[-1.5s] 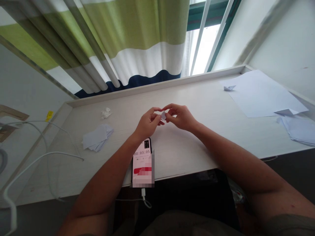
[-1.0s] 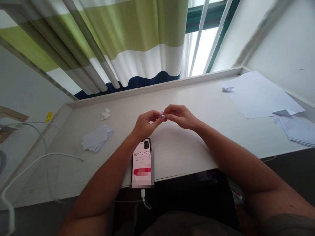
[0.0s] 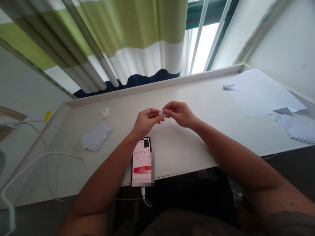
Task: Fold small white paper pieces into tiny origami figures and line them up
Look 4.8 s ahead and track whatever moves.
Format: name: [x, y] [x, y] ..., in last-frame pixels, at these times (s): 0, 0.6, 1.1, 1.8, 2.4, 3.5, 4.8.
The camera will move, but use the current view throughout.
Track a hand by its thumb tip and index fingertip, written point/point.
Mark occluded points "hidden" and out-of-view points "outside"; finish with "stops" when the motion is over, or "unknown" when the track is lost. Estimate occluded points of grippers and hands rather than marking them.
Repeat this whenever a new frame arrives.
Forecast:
left hand: [167, 117]/[163, 114] [162, 111]/[160, 113] [165, 115]/[162, 117] [164, 112]/[160, 112] [165, 117]/[158, 116] [166, 120]/[163, 111] [164, 113]/[157, 108]

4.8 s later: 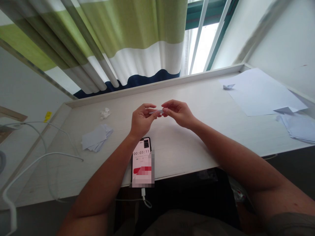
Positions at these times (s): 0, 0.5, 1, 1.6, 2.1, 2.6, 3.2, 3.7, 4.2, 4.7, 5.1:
tiny white origami figure: [159, 111] [162, 112] [162, 112] [162, 113] [161, 113] [162, 117] [162, 118] [161, 115] [164, 113] [171, 102] [184, 97]
left hand: [163, 113]/[157, 108] [164, 113]/[161, 115] [166, 114]/[162, 114] [165, 113]/[163, 113] [164, 115]/[161, 110] [166, 117]/[162, 117] [164, 118]/[163, 116] [163, 115]/[160, 110] [161, 116]/[161, 116] [165, 102]/[168, 103] [181, 98]/[183, 98]
right hand: [160, 111]/[162, 109] [160, 113]/[162, 113] [161, 112]/[163, 114] [163, 109]/[161, 112] [161, 113]/[159, 109] [161, 115]/[160, 116] [161, 116]/[162, 116] [161, 114]/[163, 114] [163, 108]/[168, 111] [177, 105]/[172, 105] [188, 101]/[183, 102]

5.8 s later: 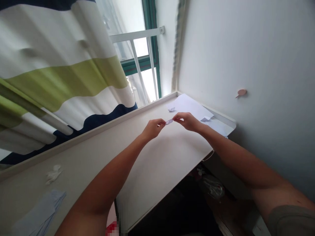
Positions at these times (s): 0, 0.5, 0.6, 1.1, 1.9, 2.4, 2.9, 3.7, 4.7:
tiny white origami figure: [169, 122] [177, 113] stops
small white paper sheet: [37, 216] [37, 216] [37, 216] [37, 216] [37, 223] [38, 208] [113, 149] [117, 151] [119, 157]
left hand: [164, 124]/[167, 125] [173, 113]/[176, 114] [173, 113]/[175, 113] [131, 136]/[132, 129] outside/[40, 221] [21, 224]/[36, 213] [104, 151]/[105, 150] [113, 154]/[116, 154] [117, 159]/[116, 151]
right hand: [174, 120]/[172, 122] [181, 112]/[177, 112] [181, 112]/[177, 112] [141, 133]/[135, 131] [60, 213]/[56, 216] [40, 202]/[43, 202] [112, 148]/[120, 142] [117, 151]/[121, 148] [119, 156]/[121, 151]

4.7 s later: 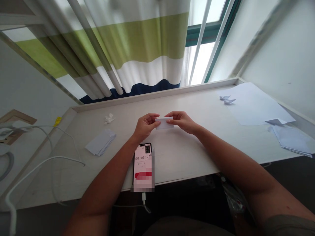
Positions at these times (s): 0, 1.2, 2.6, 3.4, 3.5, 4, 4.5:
left hand: [163, 123]/[160, 117] [166, 126]/[164, 129] [164, 120]/[162, 123] [164, 121]/[159, 128] [163, 121]/[160, 127] [161, 121]/[162, 121] [164, 125]/[161, 118]
right hand: [165, 121]/[165, 119] [163, 125]/[164, 127] [165, 118]/[168, 126] [165, 120]/[167, 128] [165, 120]/[167, 128] [166, 119]/[164, 120] [164, 123]/[163, 120]

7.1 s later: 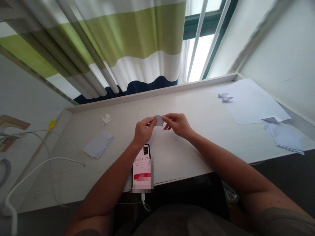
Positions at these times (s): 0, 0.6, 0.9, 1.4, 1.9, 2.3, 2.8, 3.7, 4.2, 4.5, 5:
left hand: [158, 119]/[159, 117] [158, 118]/[158, 119] [161, 121]/[160, 125] [164, 124]/[161, 127] [164, 122]/[161, 127] [160, 120]/[159, 122] [162, 124]/[159, 124] [159, 120]/[155, 120] [161, 123]/[157, 117] [162, 124]/[158, 118] [164, 127]/[162, 119]
right hand: [160, 118]/[160, 121] [160, 118]/[163, 127] [161, 117]/[165, 127] [160, 121]/[166, 129] [161, 121]/[166, 130] [159, 124]/[167, 132] [162, 120]/[164, 124] [162, 121]/[159, 115] [160, 125]/[163, 124] [161, 123]/[162, 123] [161, 124]/[162, 119]

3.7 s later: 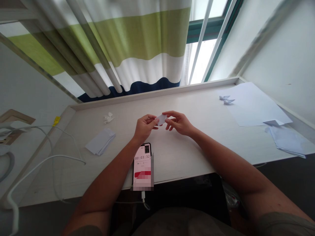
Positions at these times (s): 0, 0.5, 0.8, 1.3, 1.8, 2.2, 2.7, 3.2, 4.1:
small white paper sheet: [161, 120] [161, 121] [161, 122] [163, 123] [165, 125] [166, 125] [167, 127] stops
left hand: [161, 119]/[158, 119] [163, 122]/[160, 116] [164, 123]/[160, 117] [166, 126]/[164, 119] [169, 129]/[166, 124] [169, 128]/[166, 125] stops
right hand: [164, 120]/[161, 115] [163, 124]/[165, 123] [163, 122]/[164, 122] [163, 123]/[164, 119] [162, 125]/[163, 123] [162, 125]/[165, 125] stops

